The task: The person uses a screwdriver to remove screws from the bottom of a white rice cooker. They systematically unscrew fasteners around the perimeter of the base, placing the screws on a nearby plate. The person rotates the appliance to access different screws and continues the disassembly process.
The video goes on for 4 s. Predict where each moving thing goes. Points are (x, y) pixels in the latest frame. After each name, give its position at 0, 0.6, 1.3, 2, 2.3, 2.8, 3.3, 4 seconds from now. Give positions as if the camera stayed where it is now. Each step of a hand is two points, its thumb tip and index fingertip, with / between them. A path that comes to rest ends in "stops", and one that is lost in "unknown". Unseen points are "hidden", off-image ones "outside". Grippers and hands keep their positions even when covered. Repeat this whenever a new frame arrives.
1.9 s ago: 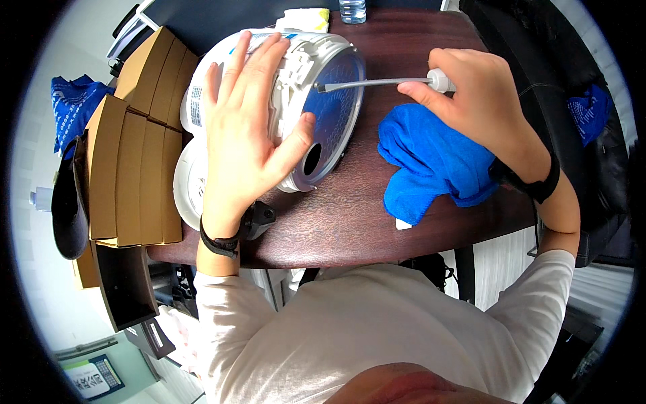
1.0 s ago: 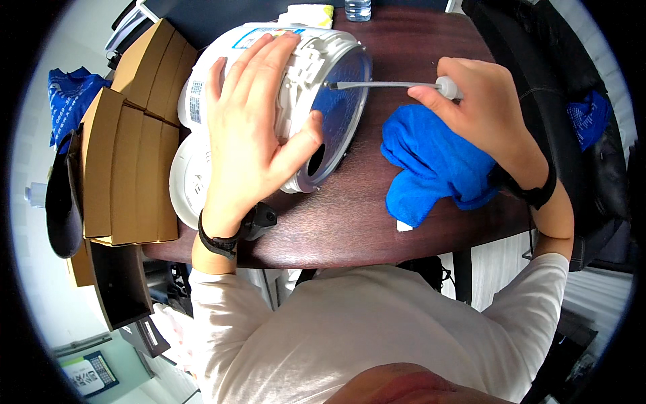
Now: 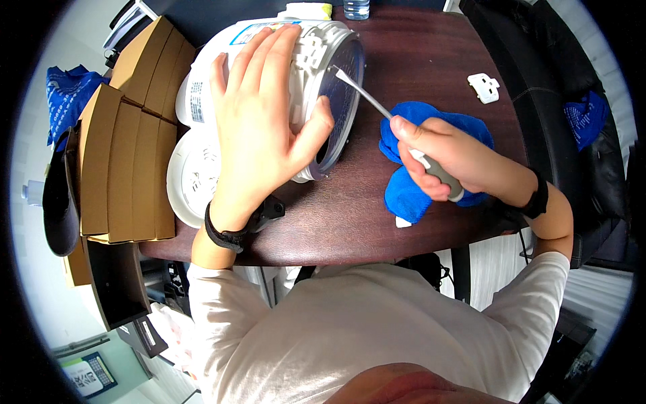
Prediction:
screwdriver with gray and white handle: (406, 136) (447, 76) (439, 69) (417, 107) (400, 121) (443, 66) (438, 62) (420, 83)
right hand: (391, 117)/(427, 172) (416, 85)/(456, 83) (408, 79)/(452, 74) (388, 105)/(424, 125) (383, 119)/(418, 164) (412, 74)/(455, 70) (407, 71)/(453, 65) (392, 82)/(435, 98)

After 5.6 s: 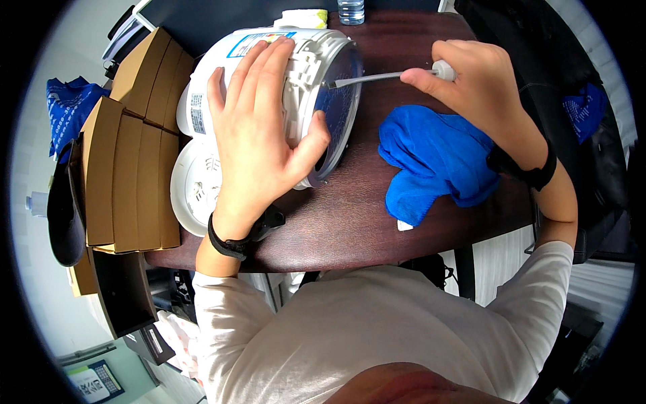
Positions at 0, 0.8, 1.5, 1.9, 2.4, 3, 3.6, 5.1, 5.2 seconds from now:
screwdriver with gray and white handle: (437, 71) (419, 83) (427, 105) (430, 80) (428, 79) (424, 63) (396, 128) (429, 76) (430, 76)
right hand: (401, 81)/(452, 76) (388, 88)/(434, 97) (398, 109)/(441, 122) (399, 89)/(445, 89) (396, 86)/(443, 86) (392, 78)/(439, 67) (378, 103)/(413, 153) (395, 86)/(447, 86) (395, 85)/(446, 85)

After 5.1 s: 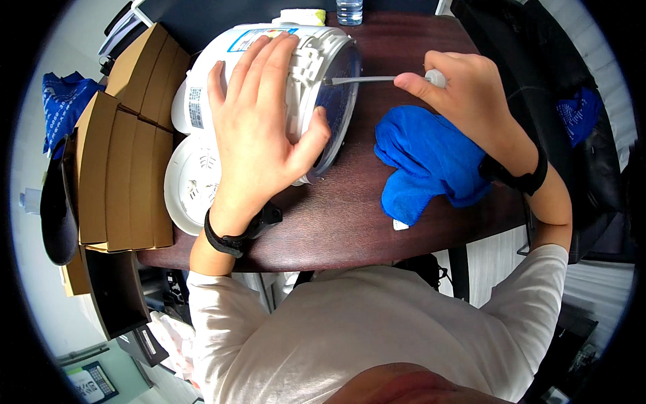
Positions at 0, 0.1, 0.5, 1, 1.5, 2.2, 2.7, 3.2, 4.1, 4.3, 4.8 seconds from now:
screwdriver with gray and white handle: (429, 78) (430, 77) (430, 80) (428, 80) (433, 60) (401, 104) (403, 138) (432, 90) (427, 85) stops
right hand: (395, 86)/(446, 88) (396, 85)/(445, 87) (396, 86)/(444, 90) (394, 86)/(443, 90) (400, 71)/(445, 61) (387, 95)/(431, 130) (382, 109)/(421, 162) (400, 92)/(445, 101) (393, 90)/(440, 98) stops

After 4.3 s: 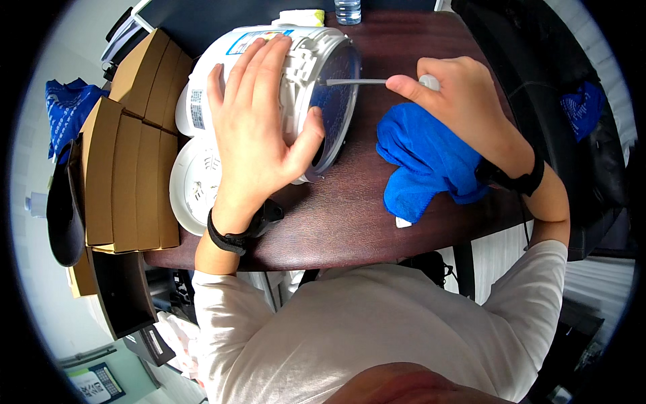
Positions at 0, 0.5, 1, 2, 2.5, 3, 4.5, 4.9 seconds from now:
white rice cooker: (279, 101) (279, 100) (277, 102) (275, 113) (279, 113) (292, 96) (288, 90) (277, 91)
screwdriver with gray and white handle: (423, 82) (424, 82) (424, 72) (435, 106) (447, 113) (439, 102) (360, 47) (349, 49)
left hand: (309, 113)/(288, 41) (310, 113)/(289, 40) (310, 110)/(288, 39) (307, 115)/(271, 62) (298, 113)/(267, 66) (280, 88)/(269, 43) (277, 104)/(252, 56) (274, 108)/(257, 60)
right hand: (388, 88)/(435, 94) (390, 86)/(438, 94) (389, 83)/(433, 81) (420, 81)/(449, 132) (442, 87)/(456, 139) (434, 75)/(442, 125) (334, 51)/(340, 34) (321, 65)/(329, 36)

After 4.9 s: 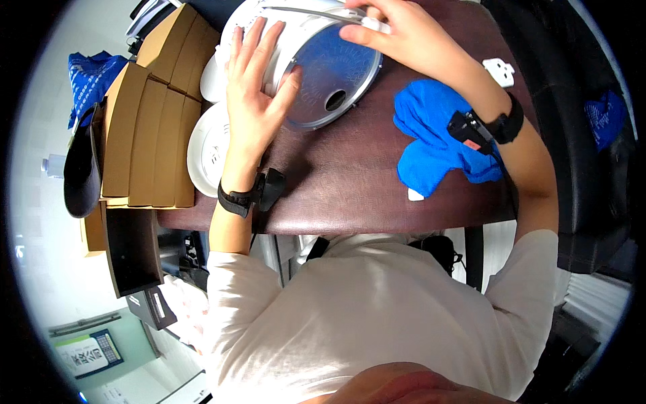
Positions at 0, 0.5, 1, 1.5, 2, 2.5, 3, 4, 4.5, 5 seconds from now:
screwdriver with gray and white handle: (365, 21) (411, 58) (410, 52) (413, 51) (387, 110) (418, 61) (413, 61) (418, 77) (413, 67) (385, 109)
left hand: (296, 72)/(281, 28) (299, 64)/(288, 12) (301, 66)/(307, 8) (307, 68)/(298, 12) (314, 57)/(308, 6) (312, 58)/(308, 7) unknown
right hand: (339, 33)/(348, 10) (389, 68)/(418, 57) (389, 61)/(418, 53) (389, 61)/(420, 55) (379, 97)/(398, 132) (394, 67)/(426, 64) (389, 66)/(426, 66) (395, 80)/(420, 86) (388, 69)/(420, 71) (373, 96)/(393, 132)

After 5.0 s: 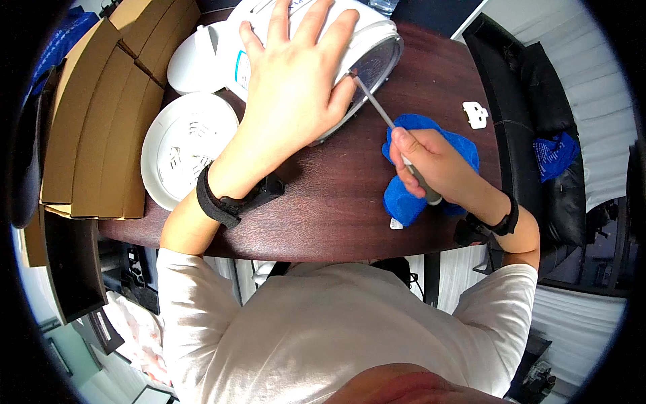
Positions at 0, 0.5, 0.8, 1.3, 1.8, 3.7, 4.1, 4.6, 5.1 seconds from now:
screwdriver with gray and white handle: (400, 144) (442, 119) (435, 114) (439, 113) (403, 148) (437, 116) (404, 147) (436, 123) (435, 117)
right hand: (392, 129)/(401, 168) (419, 118)/(439, 123) (414, 114)/(438, 119) (417, 108)/(446, 120) (391, 128)/(407, 170) (412, 109)/(440, 122) (389, 128)/(408, 173) (413, 122)/(434, 131) (411, 114)/(438, 123)

